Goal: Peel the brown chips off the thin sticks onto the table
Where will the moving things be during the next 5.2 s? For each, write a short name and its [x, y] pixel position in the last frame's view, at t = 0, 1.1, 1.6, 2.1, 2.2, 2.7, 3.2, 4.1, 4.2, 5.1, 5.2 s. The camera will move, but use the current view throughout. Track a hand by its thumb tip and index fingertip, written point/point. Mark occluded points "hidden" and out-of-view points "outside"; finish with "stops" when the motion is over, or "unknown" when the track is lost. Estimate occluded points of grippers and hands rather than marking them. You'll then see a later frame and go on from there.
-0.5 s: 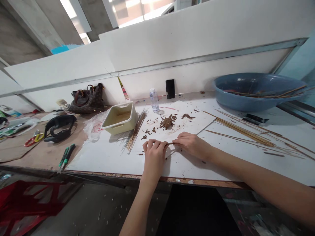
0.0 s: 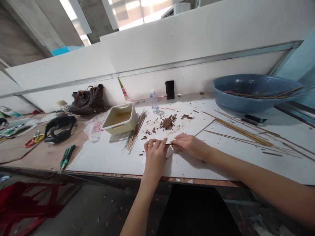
left hand: [167, 146]/[168, 140] [160, 143]/[162, 146] [165, 145]/[165, 147] [165, 145]/[166, 147] [164, 145]/[166, 147] [165, 145]/[166, 148] [164, 145]/[165, 148] [164, 145]/[165, 149] [163, 145]/[165, 149] [161, 143]/[162, 149] [160, 142]/[161, 149]

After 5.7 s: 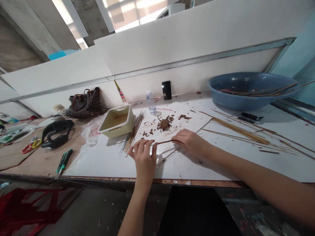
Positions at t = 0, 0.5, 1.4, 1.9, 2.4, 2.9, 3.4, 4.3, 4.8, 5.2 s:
thin stick with brown coating: [166, 142] [167, 145] [167, 146] [166, 146] [167, 146] [167, 146] [168, 147] [171, 146] [173, 147] [174, 147]
left hand: [156, 143]/[156, 142] [165, 147]/[166, 146] [167, 148]/[167, 149] [166, 148]/[167, 148] [168, 149]/[168, 148] [164, 149]/[167, 144] [166, 148]/[167, 149] [170, 148]/[171, 148] [171, 149]/[172, 150] [170, 149]/[173, 151]
right hand: [173, 142]/[171, 143] [171, 148]/[168, 147] [173, 150]/[168, 150] [173, 149]/[168, 150] [174, 150]/[168, 152] [171, 147]/[168, 147] [168, 147]/[169, 148] [171, 147]/[172, 150] [175, 145]/[175, 147] [177, 143]/[177, 145]

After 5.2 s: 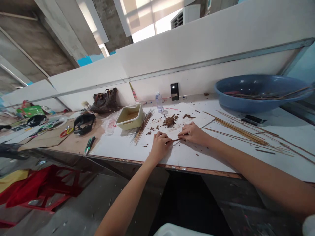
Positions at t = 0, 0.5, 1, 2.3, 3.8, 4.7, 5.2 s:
left hand: [172, 141]/[174, 143] [172, 141]/[173, 142] [171, 140]/[173, 142] [170, 140]/[172, 142] [163, 141]/[163, 143] [162, 141]/[163, 143] [158, 142]/[159, 145]

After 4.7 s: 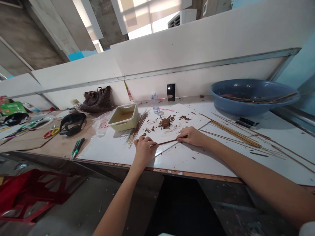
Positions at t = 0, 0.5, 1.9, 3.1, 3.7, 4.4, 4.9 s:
left hand: [158, 144]/[159, 146] [154, 144]/[155, 148] [156, 144]/[157, 147] [165, 146]/[164, 136] [166, 150]/[164, 140] stops
right hand: [176, 139]/[177, 142] [176, 139]/[177, 142] [176, 139]/[177, 142] [174, 137]/[174, 140] [164, 153]/[164, 140] [163, 153]/[164, 141] [161, 154]/[164, 140]

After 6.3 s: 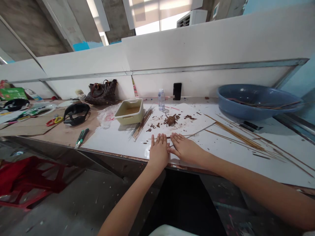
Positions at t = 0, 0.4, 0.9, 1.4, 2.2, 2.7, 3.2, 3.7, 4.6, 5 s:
right hand: [168, 149]/[170, 136] [166, 145]/[168, 134] [167, 145]/[168, 134] [168, 146]/[168, 135] [169, 150]/[170, 136] [170, 149]/[169, 135] [171, 150]/[170, 135] [171, 150]/[170, 136] [167, 148]/[169, 135] [166, 141]/[168, 131]

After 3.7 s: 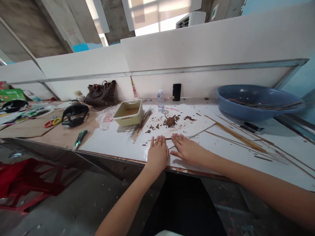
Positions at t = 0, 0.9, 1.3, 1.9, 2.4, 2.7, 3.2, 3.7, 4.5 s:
left hand: [166, 146]/[165, 137] [171, 146]/[170, 137] [170, 142]/[168, 133] [168, 141]/[166, 132] [167, 143]/[165, 133] [168, 147]/[165, 138] [167, 147]/[165, 138] [166, 146]/[164, 137] [163, 140]/[163, 132]
right hand: [170, 153]/[170, 137] [167, 150]/[169, 137] [166, 143]/[168, 133] [166, 143]/[169, 132] [168, 143]/[168, 132] [169, 152]/[169, 138] [169, 151]/[169, 137] [169, 151]/[169, 136] [167, 144]/[169, 132]

